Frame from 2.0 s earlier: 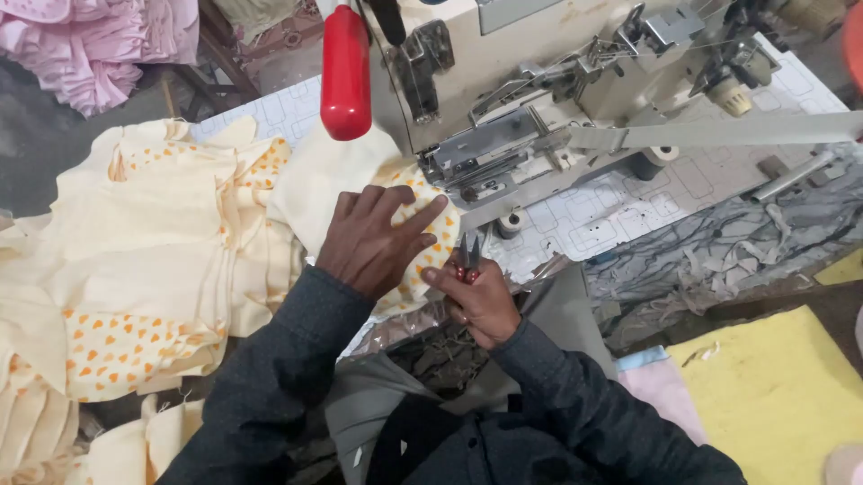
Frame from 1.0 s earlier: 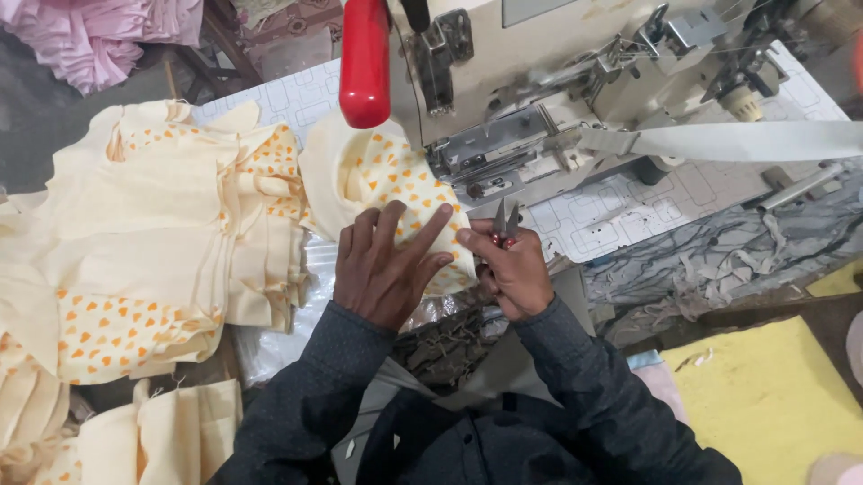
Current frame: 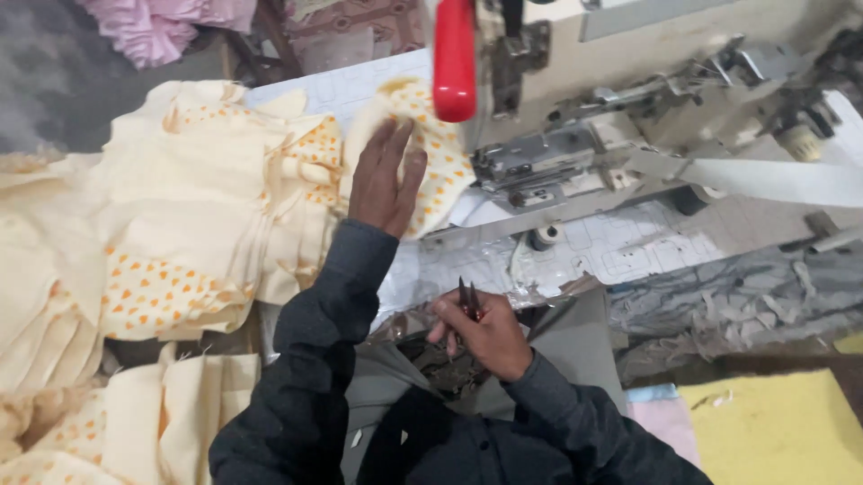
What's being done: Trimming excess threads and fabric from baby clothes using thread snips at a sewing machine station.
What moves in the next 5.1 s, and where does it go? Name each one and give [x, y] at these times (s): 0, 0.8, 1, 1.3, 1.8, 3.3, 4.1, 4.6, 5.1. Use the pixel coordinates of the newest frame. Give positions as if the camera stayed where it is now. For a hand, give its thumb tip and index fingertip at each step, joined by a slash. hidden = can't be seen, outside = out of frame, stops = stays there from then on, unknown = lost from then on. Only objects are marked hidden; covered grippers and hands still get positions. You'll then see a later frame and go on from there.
red-handled thread snips: [469, 303] [317, 187] [318, 231] [484, 311] [518, 263] [536, 241] [473, 318] [459, 299] [506, 288]
cream baby garment with orange hearts: [411, 159] [389, 144] stops
cream baby garment with orange hearts: [196, 209] [200, 193] [200, 219] [305, 383] [421, 270] [443, 234] [436, 252] [430, 231] [418, 212]
left hand: [422, 156]/[408, 121] [173, 189]/[173, 185] [195, 190]/[201, 186] [342, 369]/[352, 317] [423, 196]/[421, 178] [459, 181]/[457, 162] [439, 229]/[458, 201] [466, 244]/[492, 202] [471, 276]/[495, 200]
right hand: [434, 305]/[429, 309] [319, 201]/[332, 151] [256, 226]/[266, 160] [427, 340]/[426, 315] [478, 267]/[479, 258] [492, 231]/[491, 232] [440, 296]/[445, 289] [419, 296]/[425, 303] [474, 273]/[479, 286]

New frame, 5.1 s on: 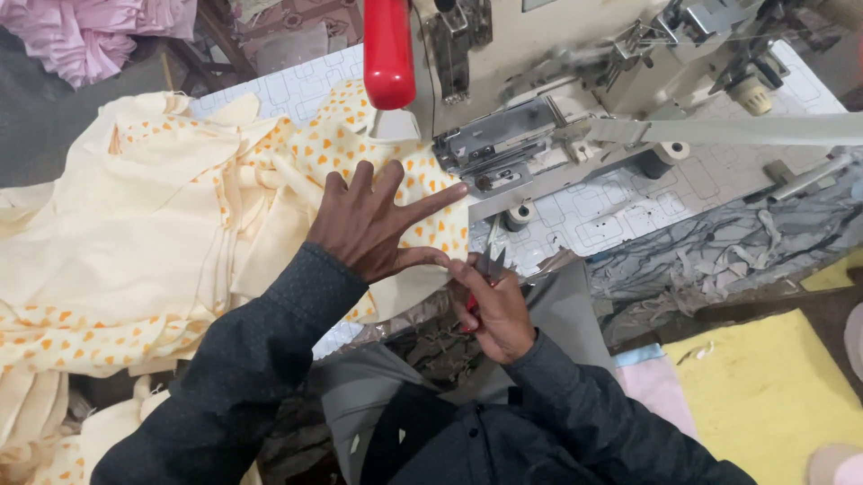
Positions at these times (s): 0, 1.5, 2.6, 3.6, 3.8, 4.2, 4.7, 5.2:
red-handled thread snips: [485, 275] [395, 251] [353, 337] [338, 316] [341, 316] [366, 292] [359, 305] [306, 297]
cream baby garment with orange hearts: [330, 115] [281, 225] [298, 247] [282, 255] [285, 255] [279, 257] [285, 269] [192, 359]
cream baby garment with orange hearts: [384, 209] [419, 227] stops
left hand: [449, 268]/[463, 187] [318, 304]/[301, 302] [311, 303]/[304, 295] [321, 310]/[309, 297] [324, 312]/[312, 298] [315, 312]/[308, 294] [332, 315]/[327, 299] [137, 374]/[126, 383]
right hand: [452, 263]/[459, 276] [382, 255]/[371, 230] [340, 317]/[316, 317] [334, 295]/[317, 315] [338, 298]/[324, 319] [363, 308]/[358, 282] [344, 323]/[349, 298] [263, 315]/[256, 287]

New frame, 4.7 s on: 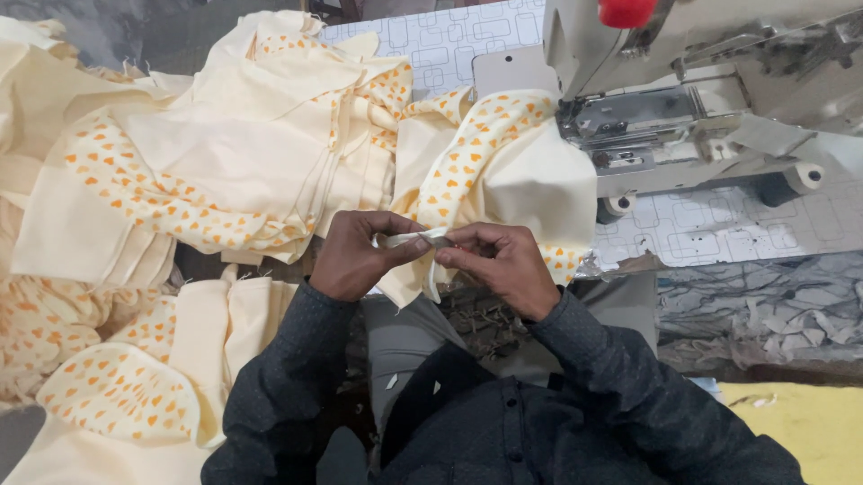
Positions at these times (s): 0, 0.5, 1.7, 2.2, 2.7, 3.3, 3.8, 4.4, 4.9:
red-handled thread snips: [452, 242] [406, 222] [187, 136] [115, 425] [443, 377] [591, 226] [603, 239] [606, 221] [610, 216]
cream baby garment with orange hearts: [415, 182] [320, 240] [250, 346] outside [254, 306] stops
cream baby garment with orange hearts: [510, 175] [510, 175] [510, 175] [510, 175] [510, 175] [485, 185] [481, 225] [485, 226] [488, 227]
left hand: [427, 245]/[423, 230] [252, 248]/[239, 255] [43, 437]/[101, 337] outside [336, 393]/[359, 339] [463, 247]/[494, 235] [441, 335]/[441, 342] [414, 369]/[423, 351] [377, 332]/[421, 305]
right hand: [436, 255]/[443, 235] [368, 227]/[362, 202] [190, 191]/[232, 166] [152, 388]/[45, 436] [462, 388]/[448, 390] [539, 236]/[568, 212] [556, 263]/[563, 235] [558, 228]/[591, 233] [564, 226]/[595, 247]

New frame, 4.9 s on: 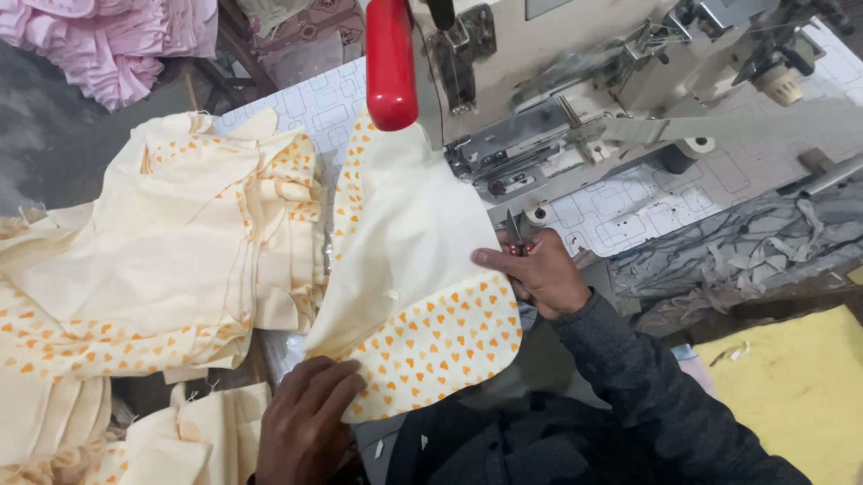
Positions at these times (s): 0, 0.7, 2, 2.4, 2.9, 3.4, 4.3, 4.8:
red-handled thread snips: [516, 237] [527, 231] [530, 217] [527, 209] [539, 251] [535, 250] [526, 249] [545, 222]
cream baby garment with orange hearts: [411, 276] [395, 241] [415, 215] [396, 207] [383, 218] [382, 275] [440, 282] [455, 255]
left hand: [324, 418]/[358, 379] [300, 349]/[345, 315] [475, 295]/[489, 286] [480, 274]/[491, 257] [373, 294]/[369, 294] [465, 366]/[450, 370] [467, 229]/[468, 202] [427, 194]/[436, 174]
right hand: [478, 257]/[512, 270] [486, 250]/[493, 244] [486, 224]/[506, 227] [471, 209]/[509, 220] [512, 248]/[509, 246] [469, 280]/[459, 276] [488, 258]/[481, 263] [500, 239]/[504, 228]

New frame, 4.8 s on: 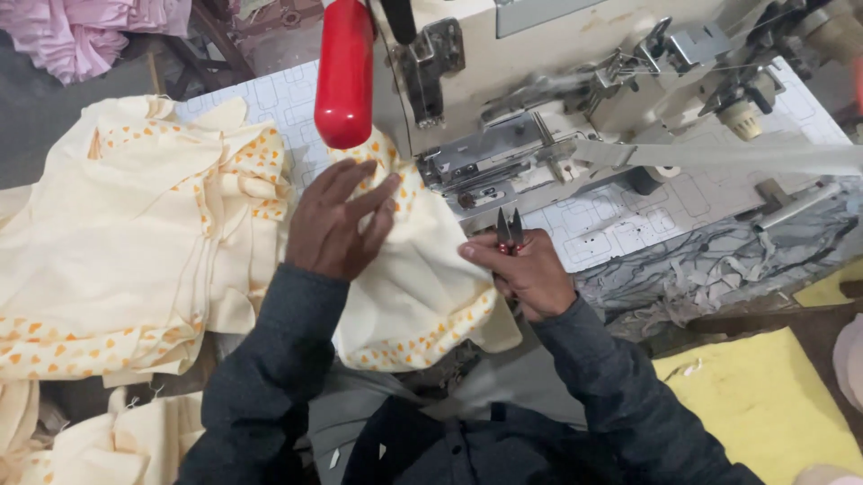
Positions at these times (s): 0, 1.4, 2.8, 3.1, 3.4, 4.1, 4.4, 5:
red-handled thread snips: [510, 236] [507, 264] [452, 281] [476, 262] [494, 232] [475, 261] [414, 313] [481, 342]
cream baby garment with orange hearts: [411, 269] [408, 261] [366, 215] [359, 202] [365, 213] [350, 207] [316, 187] [304, 161]
cream baby garment with orange hearts: [121, 249] [121, 249] [121, 249] [121, 249] [121, 249] [121, 249] [121, 249] [124, 217]
left hand: [391, 200]/[401, 180] [420, 281]/[451, 267] [422, 251]/[441, 210] [422, 273]/[435, 204] [408, 266]/[398, 217] [378, 214]/[352, 173] [365, 178]/[353, 140] [95, 205]/[97, 199]
right hand: [464, 250]/[469, 239] [470, 269]/[464, 274] [414, 279]/[424, 303] [432, 261]/[437, 276] [442, 233]/[448, 239] [421, 263]/[426, 266] [381, 316]/[373, 332] [453, 348]/[446, 367]

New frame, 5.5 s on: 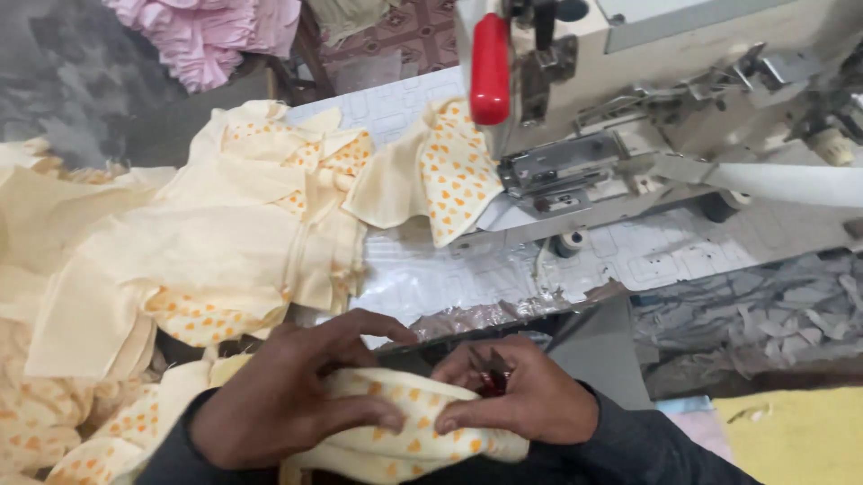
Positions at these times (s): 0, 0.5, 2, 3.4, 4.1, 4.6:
red-handled thread snips: [488, 377] [559, 259] [567, 239] [562, 254] [573, 243] [492, 331]
cream baby garment with orange hearts: [429, 172] [429, 172] [429, 172] [429, 172] [429, 172] [343, 277]
cream baby garment with orange hearts: [398, 424] [458, 247] [468, 232] [459, 223] [456, 257] [460, 267]
left hand: [400, 425]/[407, 342] [481, 164]/[476, 157] [468, 160]/[465, 143] [484, 232]/[487, 180] [399, 326]/[399, 297] [390, 328]/[376, 316]
right hand: [441, 429]/[438, 390] [521, 253]/[523, 251] [521, 230]/[526, 234] [525, 242]/[525, 241] [537, 248]/[554, 242] [480, 343]/[469, 301]

